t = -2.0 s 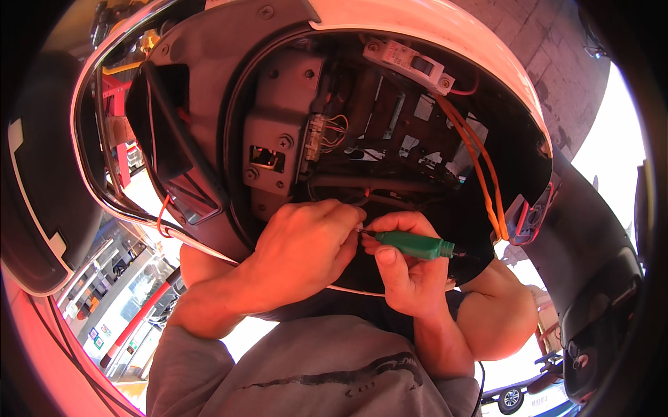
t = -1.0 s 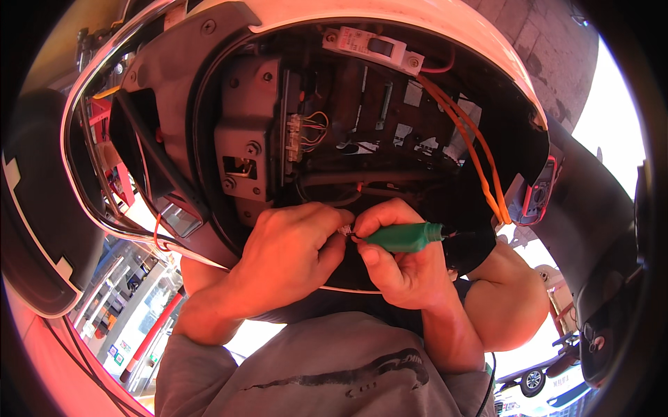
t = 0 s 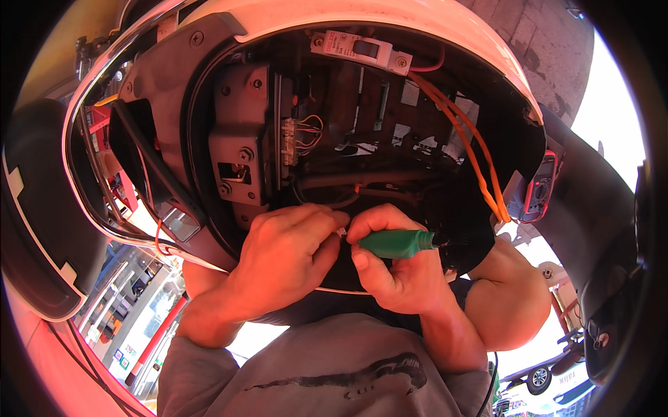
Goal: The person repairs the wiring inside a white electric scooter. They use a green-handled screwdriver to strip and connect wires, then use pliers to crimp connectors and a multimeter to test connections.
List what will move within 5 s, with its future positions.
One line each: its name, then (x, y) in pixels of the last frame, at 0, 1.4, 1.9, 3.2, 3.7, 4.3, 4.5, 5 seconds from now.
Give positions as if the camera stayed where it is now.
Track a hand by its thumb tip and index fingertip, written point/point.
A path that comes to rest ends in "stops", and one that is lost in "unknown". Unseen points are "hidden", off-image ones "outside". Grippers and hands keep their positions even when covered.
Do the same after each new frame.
green-handled screwdriver: (392, 244) (394, 240) (389, 245) (385, 260) (389, 253) (386, 251) (385, 256) (386, 263)
right hand: (349, 257)/(355, 238) (351, 247)/(351, 233) (359, 247)/(348, 223) (354, 253)/(361, 236) (355, 251)/(364, 236) (355, 251)/(360, 235) (355, 255)/(359, 237) (357, 256)/(362, 241)

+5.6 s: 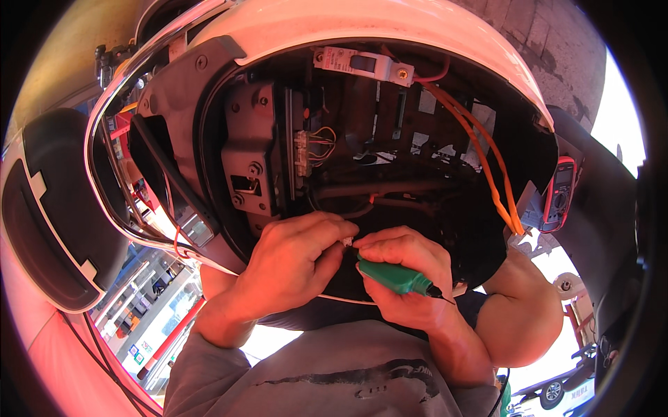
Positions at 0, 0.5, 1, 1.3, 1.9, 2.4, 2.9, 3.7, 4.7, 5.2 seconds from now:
green-handled screwdriver: (394, 276) (386, 276) (397, 264) (394, 271) (398, 263) (400, 266) (397, 268) (392, 276) (421, 268) hidden
small white harness connector: (348, 241) (350, 240) (348, 239) (346, 238) (347, 240) (345, 236) (345, 237) (345, 238) (342, 238) (342, 220)
right hand: (366, 269)/(368, 253) (366, 267)/(365, 250) (365, 259)/(371, 245) (368, 263)/(369, 249) (365, 259)/(370, 246) (368, 259)/(372, 246) (368, 263)/(371, 249) (369, 267)/(365, 247) (375, 256)/(385, 244) (565, 377)/(594, 352)

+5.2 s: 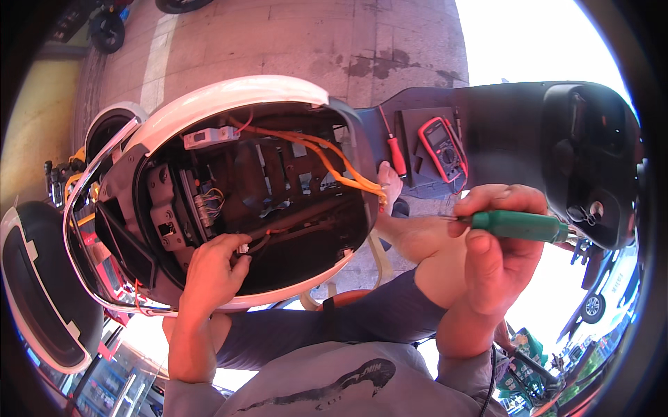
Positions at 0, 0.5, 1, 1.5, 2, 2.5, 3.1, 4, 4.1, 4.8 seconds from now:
green-handled screwdriver: (511, 224) (409, 165) (406, 153) stops
small white harness connector: (243, 248) (242, 236) (243, 227) (231, 200) (226, 194) (222, 195) (223, 199) (227, 204) stops
thin wire with white plug: hidden hidden (457, 179) (556, 205) (562, 198) (568, 191) (591, 150) hidden hidden hidden
left hand: (245, 260)/(245, 241) (243, 243)/(241, 231) (241, 228)/(238, 219) (231, 200)/(227, 183) (215, 190)/(210, 171) (214, 197)/(209, 178) (215, 203)/(210, 188) (222, 211)/(214, 194) (223, 213)/(214, 196) (224, 218)/(215, 200)
right hand: (470, 236)/(494, 196) (405, 175)/(408, 169) (440, 186)/(442, 181) (564, 219)/(564, 214) (574, 178)/(570, 173) (587, 184)/(585, 175) (593, 159)/(588, 151) (588, 129)/(585, 129) (586, 128)/(585, 127) (583, 138)/(583, 137)

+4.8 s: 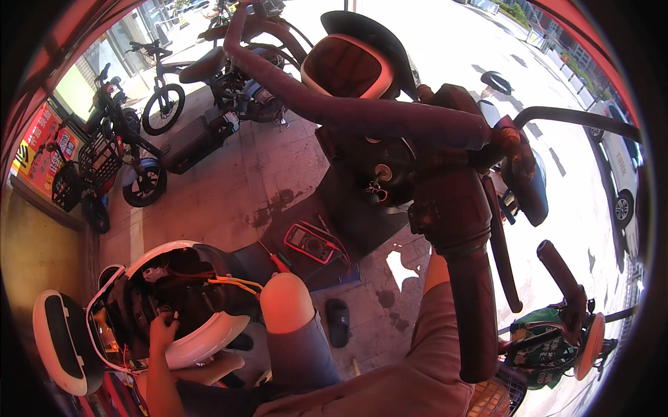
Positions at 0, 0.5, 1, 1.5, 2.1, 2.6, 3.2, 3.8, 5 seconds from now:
left hand: (176, 323)/(171, 315) (168, 318)/(166, 315) (152, 325)/(152, 322) (154, 325)/(154, 323) (155, 326)/(154, 323) stops
right hand: (403, 135)/(407, 133) (419, 133)/(424, 132) (302, 248)/(308, 245) (276, 282)/(283, 281) (277, 276)/(282, 283) (278, 292)/(284, 277) (272, 291)/(280, 277) (273, 273)/(276, 285) (273, 272)/(276, 286)

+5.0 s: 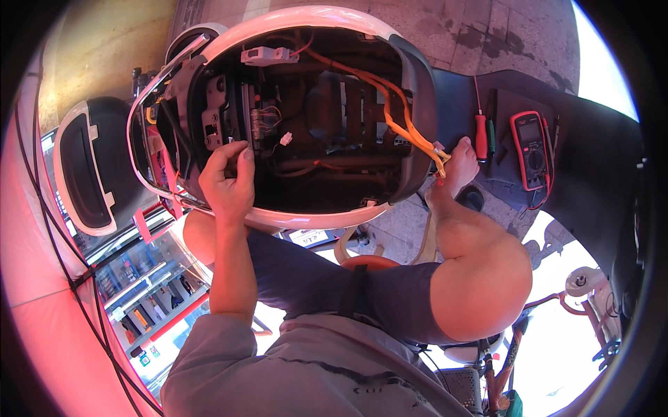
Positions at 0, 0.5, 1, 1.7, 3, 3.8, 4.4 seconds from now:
thin wire with white plug: hidden hidden hidden hidden (564, 287) (545, 254) (525, 303)
left hand: (246, 150)/(244, 145) (248, 149)/(245, 145) (251, 148)/(246, 144) (246, 149)/(243, 142) (441, 285)/(505, 236) (334, 394)/(425, 385) (371, 233)/(418, 188)
right hand: (467, 138)/(454, 151) (461, 140)/(458, 147) (466, 141)/(463, 142) (623, 282)/(628, 275) (593, 315)/(609, 311) (627, 245)/(623, 231) unknown

